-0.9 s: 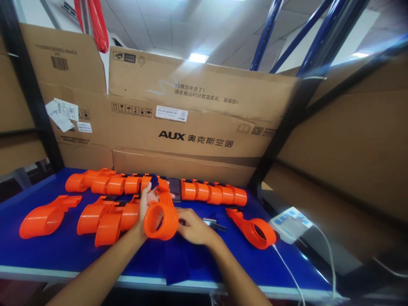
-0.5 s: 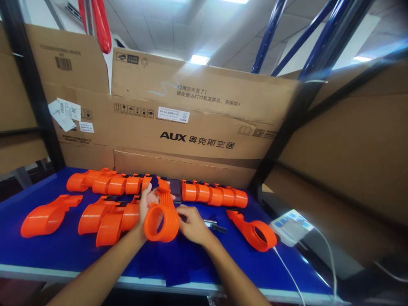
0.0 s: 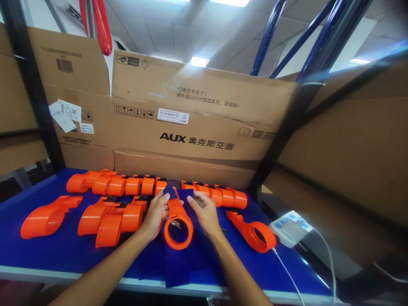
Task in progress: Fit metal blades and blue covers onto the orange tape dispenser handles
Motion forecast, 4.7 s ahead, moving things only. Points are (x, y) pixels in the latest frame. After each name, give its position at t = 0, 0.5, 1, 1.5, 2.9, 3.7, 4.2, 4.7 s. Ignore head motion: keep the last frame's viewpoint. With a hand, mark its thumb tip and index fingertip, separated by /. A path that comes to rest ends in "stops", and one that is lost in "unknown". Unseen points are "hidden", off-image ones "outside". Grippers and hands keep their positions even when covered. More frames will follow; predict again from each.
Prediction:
orange tape dispenser: (178, 224) (183, 220) (185, 216) (176, 204) (187, 205) (64, 201) (74, 213) (75, 215)
orange tape dispenser: (48, 218) (48, 218) (48, 218) (48, 218) (48, 218) (48, 218) (48, 218) (70, 184)
blue plastic cover: (187, 201) (184, 197) (180, 195) (187, 204) (195, 185) (89, 185) hidden hidden
left hand: (170, 193)/(174, 190) (173, 195)/(172, 189) (175, 196)/(171, 185) (176, 199)/(172, 183) (183, 220)/(191, 197) (47, 218)/(72, 195) (61, 215)/(82, 198) (72, 182)/(78, 182)
right hand: (189, 196)/(189, 191) (188, 201)/(186, 191) (188, 203)/(186, 190) (181, 211)/(184, 190) (202, 195)/(187, 190) (208, 191)/(185, 195) (208, 191)/(185, 200) (200, 193)/(181, 203)

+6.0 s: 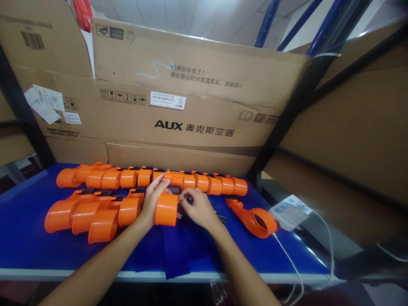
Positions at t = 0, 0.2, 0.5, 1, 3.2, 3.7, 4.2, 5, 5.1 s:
orange tape dispenser: (167, 203) (166, 206) (165, 208) (169, 216) hidden hidden (159, 208) (176, 218) (176, 219)
metal blade: hidden hidden hidden (187, 186) hidden hidden (168, 173) (175, 180) (175, 180)
right hand: (180, 196)/(182, 199) (173, 215)/(176, 211) (176, 210)/(176, 212) (192, 182)/(191, 185) (164, 210)/(159, 210) (164, 205)/(163, 206) (170, 201)/(166, 201) (186, 188)/(185, 181) (185, 188)/(183, 182)

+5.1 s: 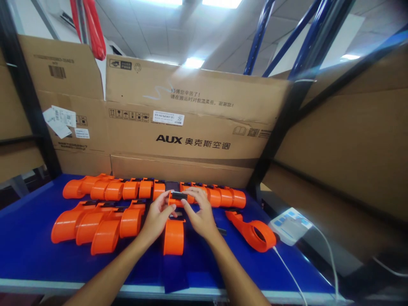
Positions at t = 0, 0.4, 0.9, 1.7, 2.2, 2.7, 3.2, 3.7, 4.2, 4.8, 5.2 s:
orange tape dispenser: (175, 229) (173, 229) (173, 230) (166, 225) (167, 227) (167, 228) (169, 229) stops
small black plastic piece: (179, 196) (178, 197) (177, 198) (169, 192) (172, 194) (172, 194) (173, 195) stops
left hand: (176, 204)/(174, 191) (176, 204)/(173, 191) (176, 204)/(173, 192) (169, 196)/(166, 188) (173, 198)/(168, 190) (173, 199)/(168, 190) (174, 201)/(169, 191) stops
right hand: (184, 199)/(182, 193) (183, 201)/(180, 194) (183, 201)/(180, 194) (201, 200)/(199, 202) (206, 208)/(206, 213) (198, 209)/(195, 213) (197, 212)/(195, 210) (192, 198)/(193, 197) (186, 198)/(191, 195) (182, 203)/(187, 207) (184, 205)/(187, 210)

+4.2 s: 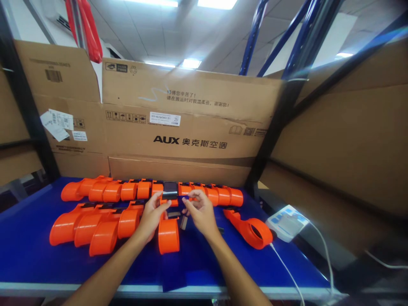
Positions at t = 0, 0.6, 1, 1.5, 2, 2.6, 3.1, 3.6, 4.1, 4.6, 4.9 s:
orange tape dispenser: (169, 229) (169, 229) (170, 230) (169, 231) (168, 231) (168, 245) (162, 228) (159, 232) (165, 234) (170, 236) (168, 233)
blue plastic cover: (186, 200) (182, 199) (179, 203) (179, 204) (176, 208) (176, 208) (158, 191) (155, 192) (159, 197) (168, 200) (161, 197)
left hand: (172, 200)/(168, 193) (172, 201)/(168, 193) (172, 202)/(168, 192) (173, 203)/(169, 192) (173, 201)/(168, 187) (181, 213)/(182, 198) (160, 193)/(172, 191) (154, 193)/(170, 189) (160, 197)/(169, 192) (169, 198)/(177, 197) (164, 197)/(172, 193)
right hand: (184, 198)/(189, 195) (180, 203)/(185, 207) (181, 205)/(185, 210) (179, 206)/(184, 212) (186, 202)/(187, 202) (183, 201)/(183, 198) (179, 205)/(177, 211) unknown

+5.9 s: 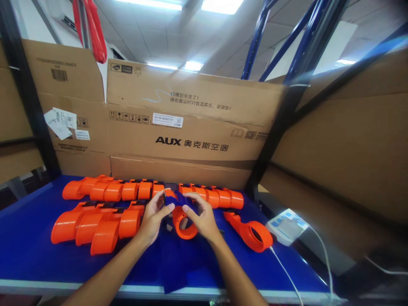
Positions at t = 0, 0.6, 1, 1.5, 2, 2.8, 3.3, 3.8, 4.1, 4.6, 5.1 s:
orange tape dispenser: (182, 218) (176, 209) (168, 205) (167, 204) (185, 208) (25, 209) (40, 231) stops
orange tape dispenser: (99, 190) (99, 190) (99, 190) (99, 190) (99, 190) (99, 190) (99, 190) (100, 189) (101, 189) (104, 174) (171, 225)
blue plastic cover: (183, 201) (186, 207) (184, 209) (183, 209) (192, 189) (59, 184) hidden hidden hidden hidden hidden
left hand: (174, 203)/(169, 190) (171, 205)/(168, 188) (175, 205)/(168, 192) (174, 204)/(168, 190) (182, 227)/(188, 205) (32, 222)/(44, 191) (24, 254)/(60, 215) (97, 187)/(110, 177) (99, 187)/(114, 180) (99, 177)/(114, 167) (162, 245)/(186, 222)
right hand: (184, 205)/(184, 195) (179, 213)/(183, 194) (178, 217)/(181, 195) (177, 217)/(181, 194) (201, 194)/(184, 195) (202, 192)/(179, 202) (200, 193)/(179, 204) (202, 193)/(182, 205) (203, 193)/(182, 205) (201, 193)/(181, 206) (188, 195)/(183, 202)

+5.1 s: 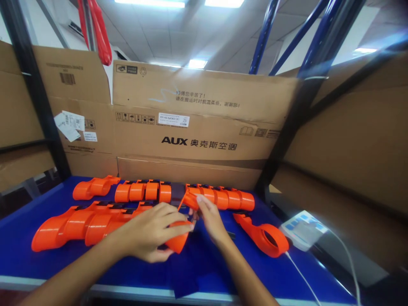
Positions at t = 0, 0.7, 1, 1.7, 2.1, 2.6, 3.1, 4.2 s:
metal blade: (182, 217) (183, 217) (183, 218) (195, 195) (195, 198) (197, 198) (194, 199) (191, 199)
left hand: (171, 247)/(197, 225) (179, 196)/(180, 196) (176, 201)/(176, 196) (176, 200)/(176, 196) (176, 200)/(176, 195) (181, 203)/(183, 198) (181, 204)/(182, 198) (182, 204)/(180, 195)
right hand: (197, 197)/(191, 203) (194, 201)/(190, 205) (188, 216)/(185, 213) (201, 195)/(199, 199) (202, 195)/(199, 197) (203, 196)/(200, 200) stops

